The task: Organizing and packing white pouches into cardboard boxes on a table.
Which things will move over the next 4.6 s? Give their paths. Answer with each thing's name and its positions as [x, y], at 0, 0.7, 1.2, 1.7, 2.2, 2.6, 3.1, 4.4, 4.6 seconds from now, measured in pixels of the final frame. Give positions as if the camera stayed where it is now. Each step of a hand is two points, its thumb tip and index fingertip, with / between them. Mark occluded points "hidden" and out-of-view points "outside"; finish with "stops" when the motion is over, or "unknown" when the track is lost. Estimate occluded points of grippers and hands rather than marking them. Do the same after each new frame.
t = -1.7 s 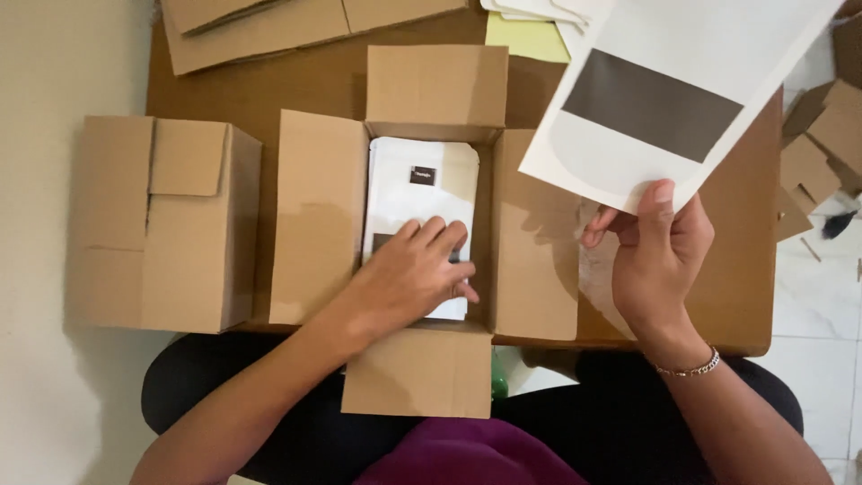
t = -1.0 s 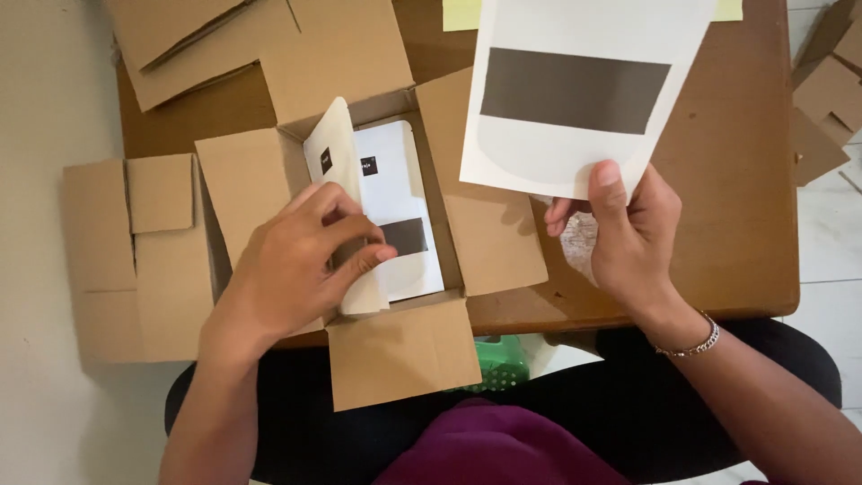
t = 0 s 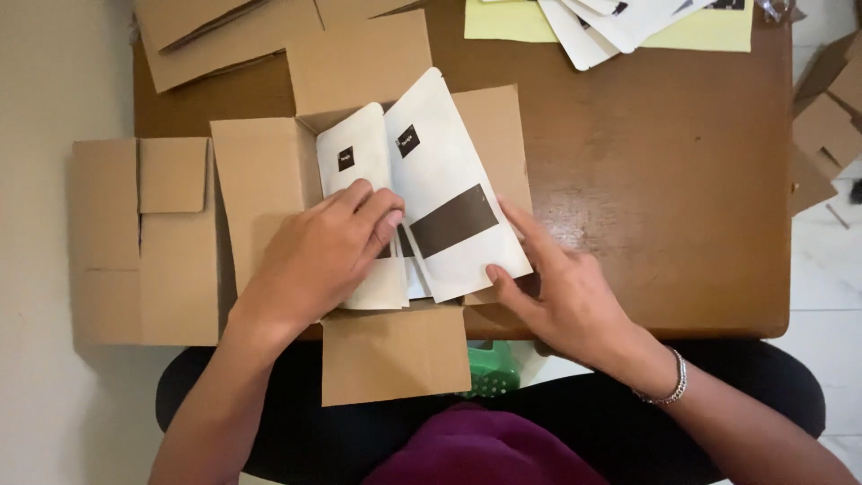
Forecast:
white pouch with dark window: [450, 189] [443, 187] [415, 211] hidden hidden hidden hidden hidden hidden
left hand: [389, 226]/[393, 216] [421, 206]/[418, 206] [420, 231]/[412, 204] [449, 256]/[444, 235] [447, 248]/[437, 234] [448, 242]/[432, 227] [446, 235]/[430, 225] [414, 199]/[386, 242] [413, 197]/[386, 240]
right hand: [496, 273]/[504, 204] [472, 276]/[467, 214] [443, 289]/[428, 216] [481, 252]/[464, 219] [477, 256]/[463, 231] [476, 258]/[464, 234] [475, 258]/[463, 234] [472, 266]/[462, 244] [472, 265]/[461, 243]

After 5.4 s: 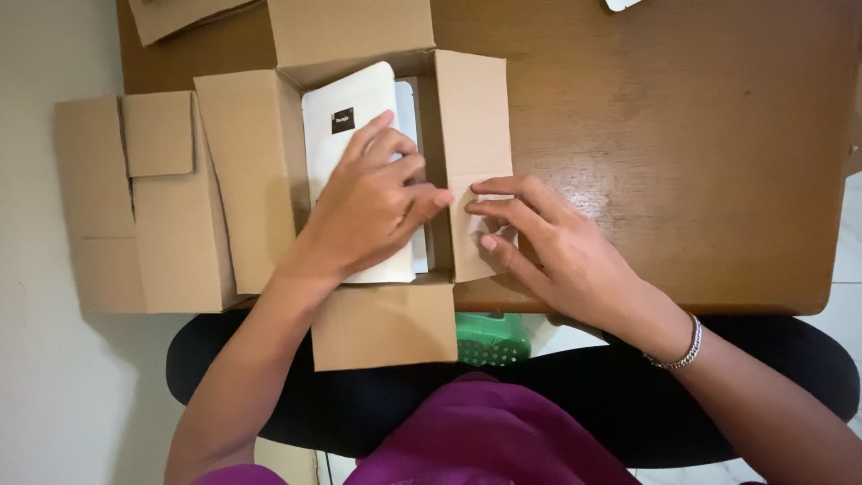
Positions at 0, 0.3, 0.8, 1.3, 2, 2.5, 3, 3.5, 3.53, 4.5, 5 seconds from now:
stack of white pouches: [360, 175] [357, 175] [359, 176] [354, 173] [361, 181] [338, 175] [371, 178] [358, 180] [357, 180] [331, 184] [329, 185]
left hand: [455, 202]/[441, 198] [436, 189]/[414, 192] [448, 197]/[427, 194] [395, 158]/[390, 207] [449, 202]/[426, 202] [387, 172]/[379, 199] [441, 218]/[433, 214] [410, 222]/[425, 204] [410, 220]/[425, 203] [386, 184]/[367, 202] [384, 185]/[363, 211]

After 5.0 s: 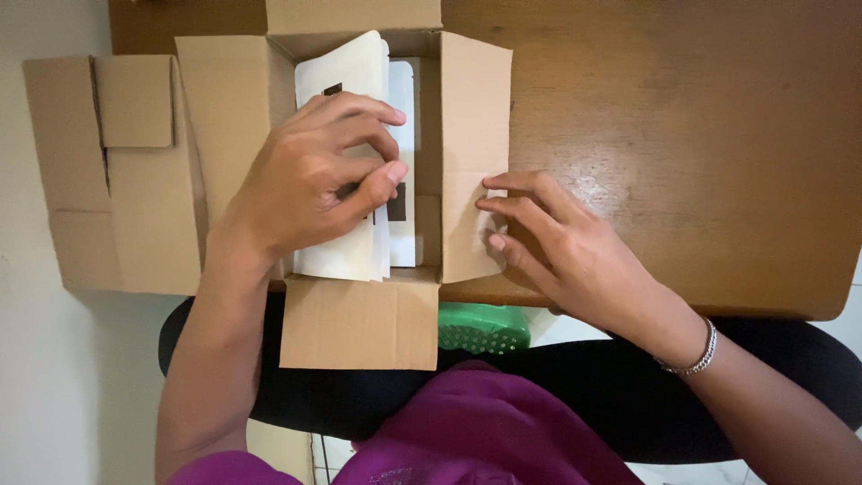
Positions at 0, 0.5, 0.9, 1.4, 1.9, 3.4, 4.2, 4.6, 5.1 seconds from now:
open cardboard box: [357, 158] [357, 158] [357, 158] [357, 158] [357, 158] [357, 158] [368, 168] [357, 50] [340, 27]
stack of white pouches: [345, 162] [348, 161] [346, 161] [354, 160] [356, 161] [341, 39] stops
left hand: [402, 165]/[379, 191] [403, 162]/[379, 190] [402, 165]/[380, 194] [410, 171]/[419, 164] [402, 186]/[418, 192] [275, 87]/[291, 39] [460, 243]/[452, 163] [464, 252]/[486, 190] [447, 212]/[465, 145]
right hand: [494, 242]/[482, 205] [499, 243]/[486, 206] [496, 243]/[484, 204] [494, 245]/[483, 207] [495, 245]/[484, 205] [737, 15]/outside [519, 202]/[515, 208] [574, 128]/[570, 79] [584, 105]/[634, 26]

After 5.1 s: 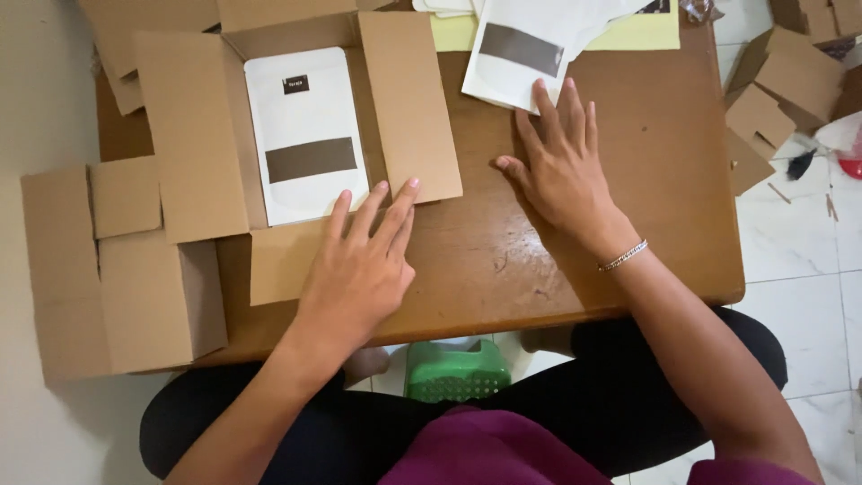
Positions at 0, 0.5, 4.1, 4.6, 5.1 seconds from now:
white pouch with dark window: [525, 32] [593, 59] [444, 246] [457, 258] [465, 275]
left hand: [405, 259]/[411, 204] [454, 270]/[425, 189] [390, 227]/[398, 225] [414, 223]/[420, 235] [445, 238]/[444, 260]
right hand: [496, 164]/[518, 109] [685, 84]/[725, 70] unknown

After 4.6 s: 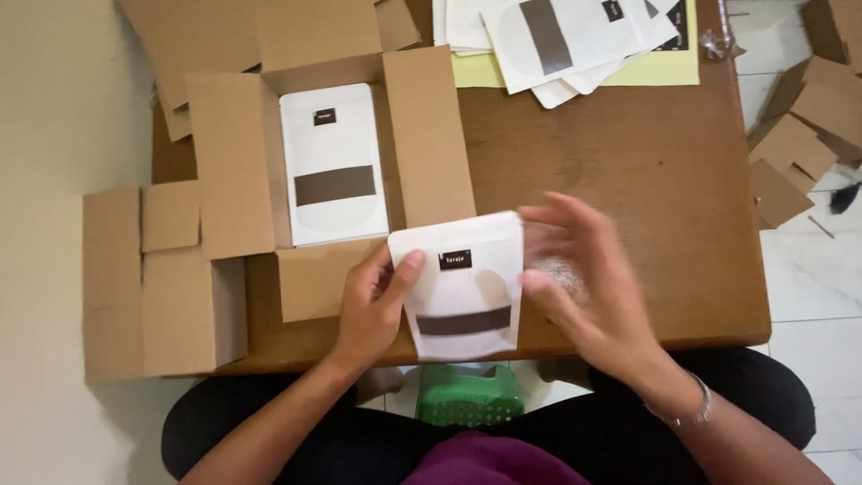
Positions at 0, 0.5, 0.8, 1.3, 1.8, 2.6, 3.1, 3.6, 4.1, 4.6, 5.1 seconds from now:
white pouch with dark window: [461, 286] [468, 302] [473, 315] [482, 303] [488, 297] [440, 265] [470, 218] [476, 248] [450, 258] [476, 234] [524, 179]
left hand: [419, 250]/[427, 261] [451, 264]/[450, 286] [471, 281]/[455, 302] [444, 270]/[449, 289] [432, 279]/[453, 312] [361, 237]/[391, 253] [458, 302]/[449, 285] [461, 309]/[461, 302] [435, 321]/[432, 291] [432, 302]/[440, 295] [414, 296]/[350, 235]
right hand: [525, 278]/[556, 190] [504, 256]/[499, 260] [474, 273]/[489, 286] [488, 258]/[505, 285] [515, 249]/[527, 283] [492, 289]/[516, 326] [481, 294]/[503, 307] [485, 312]/[502, 316] [488, 330]/[497, 322] [512, 287]/[518, 302] [545, 280]/[545, 305]

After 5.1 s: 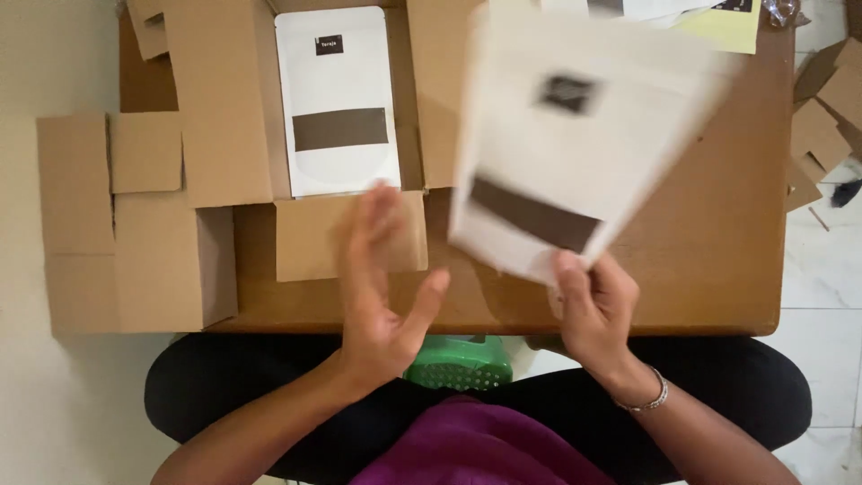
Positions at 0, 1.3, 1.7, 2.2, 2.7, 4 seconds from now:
white pouch with dark window: [559, 145] [375, 178] [379, 182] [467, 229] [490, 269] [515, 284]
left hand: [440, 271]/[373, 197] [374, 239]/[413, 218] [368, 229]/[408, 212] [469, 302]/[472, 269] [483, 300]/[471, 318] [502, 362]/[502, 271]
right hand: [570, 260]/[565, 285] [536, 315]/[537, 190] [521, 289]/[518, 191] [513, 271]/[517, 245] [552, 227]/[562, 183] [480, 385]/[458, 277]

